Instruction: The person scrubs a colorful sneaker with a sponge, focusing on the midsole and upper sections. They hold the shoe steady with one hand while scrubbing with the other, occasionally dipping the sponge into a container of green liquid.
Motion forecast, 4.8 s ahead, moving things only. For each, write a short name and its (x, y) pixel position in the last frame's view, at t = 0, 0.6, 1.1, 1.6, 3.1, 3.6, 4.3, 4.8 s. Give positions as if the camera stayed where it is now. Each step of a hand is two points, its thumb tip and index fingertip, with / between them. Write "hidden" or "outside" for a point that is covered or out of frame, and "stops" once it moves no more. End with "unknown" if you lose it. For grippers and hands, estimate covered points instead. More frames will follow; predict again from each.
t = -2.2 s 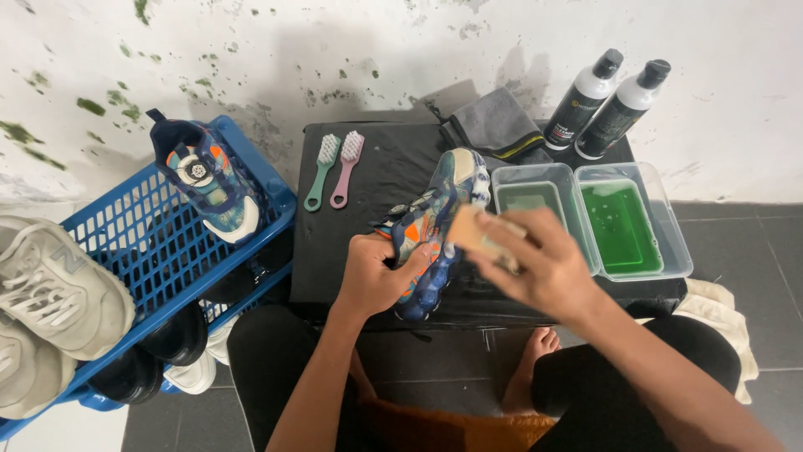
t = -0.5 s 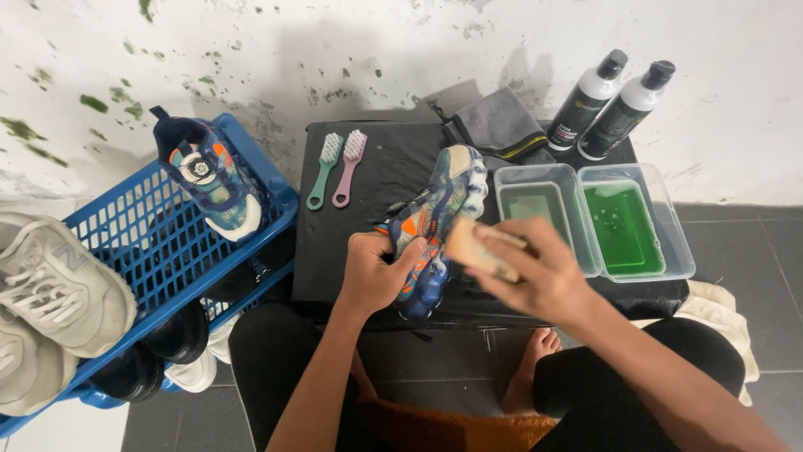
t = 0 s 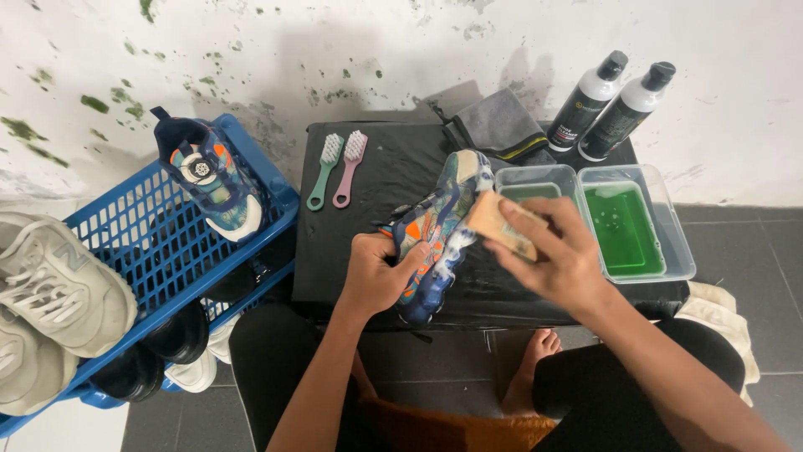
colorful blue and orange sneaker: (438, 232) (440, 231) (438, 230) (435, 233) (441, 244) (449, 261) (457, 264) (444, 246)
wooden block scrub brush: (506, 226) (500, 230) (489, 244) (470, 275) (491, 268) (537, 192) (546, 186) (497, 263)
left hand: (428, 248)/(400, 287) (426, 245)/(400, 285) (424, 245)/(401, 287) (418, 243)/(401, 284) (429, 258)/(399, 291) (433, 264)/(401, 297) (437, 275)/(403, 301) (428, 257)/(399, 291)
right hand: (496, 236)/(504, 204) (489, 245)/(495, 212) (481, 254)/(481, 227) (462, 287)/(457, 265) (482, 282)/(476, 256) (521, 204)/(531, 173) (530, 199)/(542, 165) (486, 279)/(490, 247)

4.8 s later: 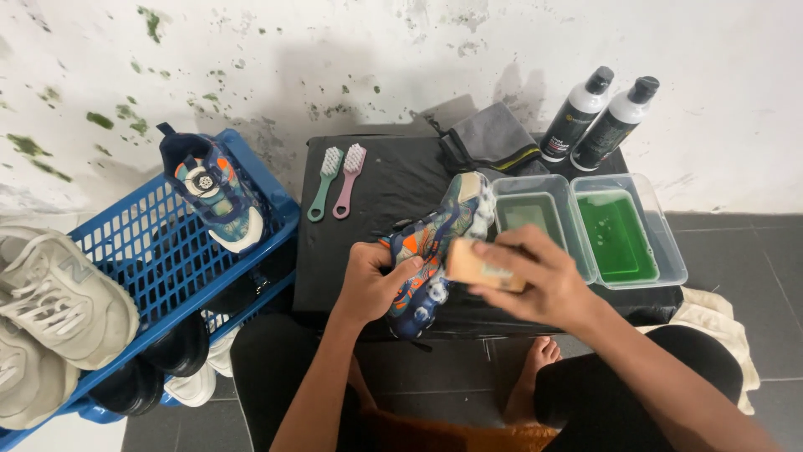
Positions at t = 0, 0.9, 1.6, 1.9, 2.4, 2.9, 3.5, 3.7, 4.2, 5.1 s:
colorful blue and orange sneaker: (434, 250) (432, 246) (429, 243) (431, 244) (427, 234) (427, 239) (424, 236) (421, 231) (414, 224) (420, 223)
wooden block scrub brush: (486, 265) (468, 276) (478, 256) (493, 235) (463, 274) (496, 225) (498, 221) (480, 250) (478, 240) (447, 295)
left hand: (419, 262)/(392, 296) (417, 259)/(394, 296) (415, 251)/(392, 292) (419, 256)/(391, 295) (412, 248)/(392, 288) (415, 252)/(397, 291) (413, 248)/(400, 287) (410, 247)/(398, 285) (408, 238)/(397, 280) (414, 237)/(403, 278)
right hand: (476, 281)/(479, 250) (465, 289)/(464, 267) (468, 269)/(472, 238) (488, 247)/(490, 217) (457, 285)/(457, 256) (489, 237)/(494, 204) (489, 231)/(494, 200) (471, 262)/(474, 230) (469, 254)/(472, 223) (442, 305)/(436, 287)

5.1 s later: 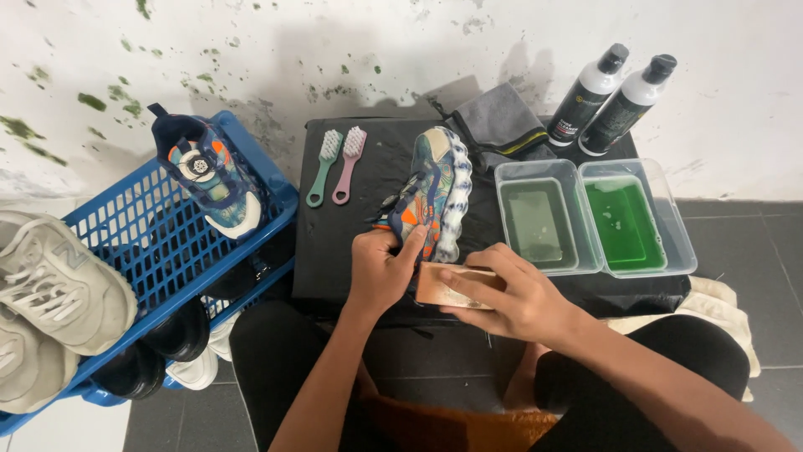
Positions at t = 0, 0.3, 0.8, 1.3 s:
wooden block scrub brush: (457, 286) (495, 229) (476, 252) (462, 275)
right hand: (451, 297)/(445, 279) (485, 242)/(487, 213) (472, 266)/(470, 240) (464, 293)/(454, 263)

